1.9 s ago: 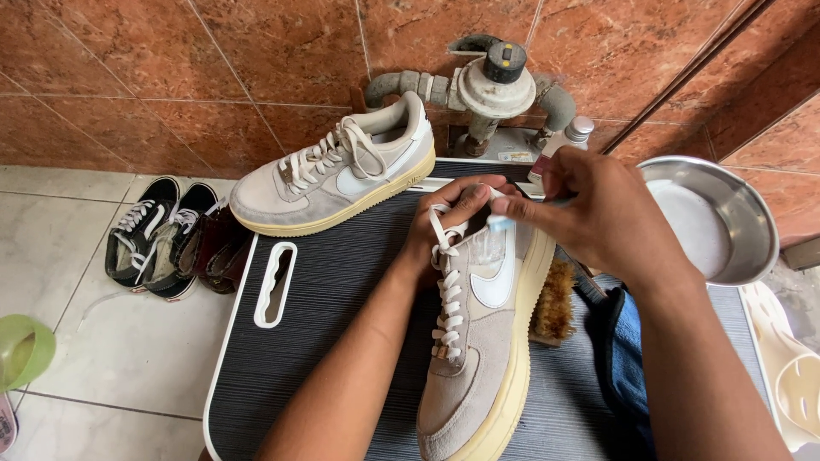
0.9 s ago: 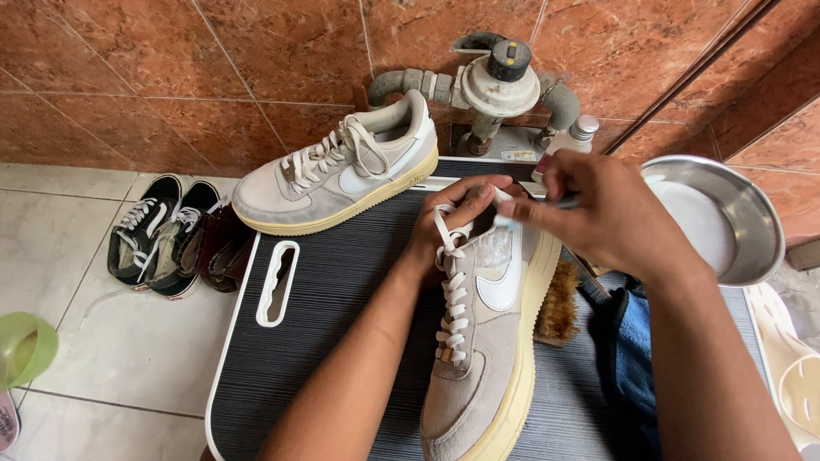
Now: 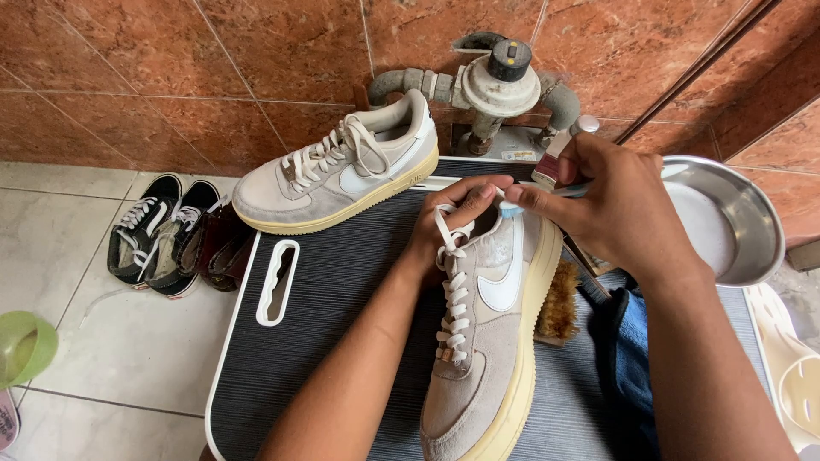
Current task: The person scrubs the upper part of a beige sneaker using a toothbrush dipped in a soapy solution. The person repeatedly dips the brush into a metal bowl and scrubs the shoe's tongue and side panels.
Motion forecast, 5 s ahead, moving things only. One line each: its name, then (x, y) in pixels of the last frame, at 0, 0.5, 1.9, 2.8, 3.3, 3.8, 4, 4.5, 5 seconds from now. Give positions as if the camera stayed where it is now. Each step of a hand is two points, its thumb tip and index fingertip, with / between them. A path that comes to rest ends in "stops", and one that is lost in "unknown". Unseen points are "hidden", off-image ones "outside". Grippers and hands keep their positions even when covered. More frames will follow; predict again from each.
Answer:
white and blue toothbrush: (577, 190) (544, 222) (582, 191) (561, 210) (582, 190) (559, 221) (549, 226) (550, 213) (573, 206)
right hand: (505, 202)/(571, 202) (490, 257)/(536, 221) (507, 215)/(563, 189) (502, 227)/(554, 206) (511, 211)/(578, 195) (492, 249)/(552, 219) (485, 254)/(543, 228) (480, 247)/(532, 219) (495, 239)/(554, 215)

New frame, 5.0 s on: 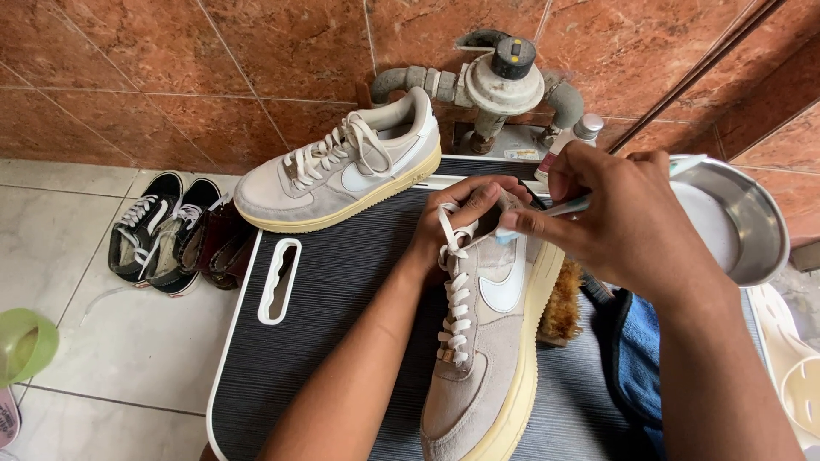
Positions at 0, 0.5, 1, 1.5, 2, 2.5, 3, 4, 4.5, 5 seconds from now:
white and blue toothbrush: (577, 205) (575, 207) (572, 211) (583, 192) (569, 207) (565, 183) (569, 184) (560, 219) (570, 202) (581, 191)
right hand: (498, 238)/(557, 214) (511, 226)/(563, 210) (510, 237)/(562, 214) (515, 209)/(581, 193) (504, 228)/(569, 206) (514, 209)/(558, 183) (513, 232)/(559, 187) (500, 259)/(551, 214) (506, 238)/(557, 191) (510, 212)/(576, 173)

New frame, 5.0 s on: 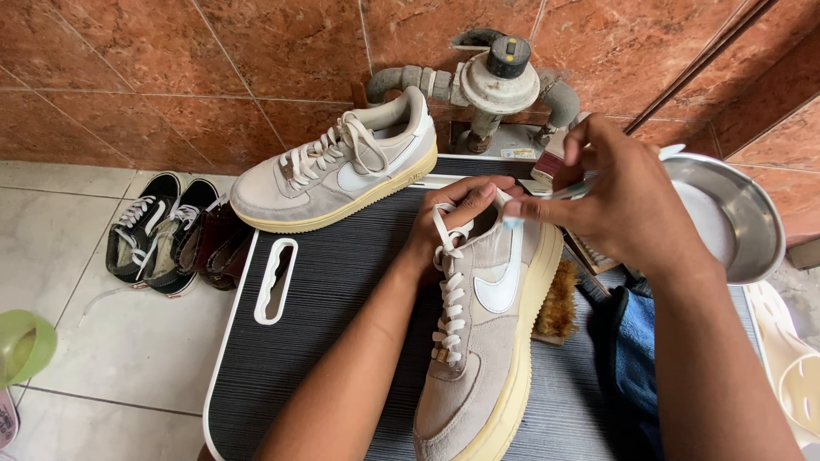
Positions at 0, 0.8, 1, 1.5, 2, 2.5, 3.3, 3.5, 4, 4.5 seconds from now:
white and blue toothbrush: (577, 190) (570, 194) (539, 222) (546, 213) (572, 192) (570, 195) (571, 196) (568, 200) (580, 186) (714, 194)
right hand: (506, 211)/(571, 171) (500, 240)/(549, 189) (474, 279)/(522, 226) (486, 256)/(532, 211) (500, 230)/(554, 189) (498, 239)/(559, 203) (507, 220)/(568, 192) (505, 222)/(564, 198) (507, 204)/(569, 187) (682, 194)/(713, 201)

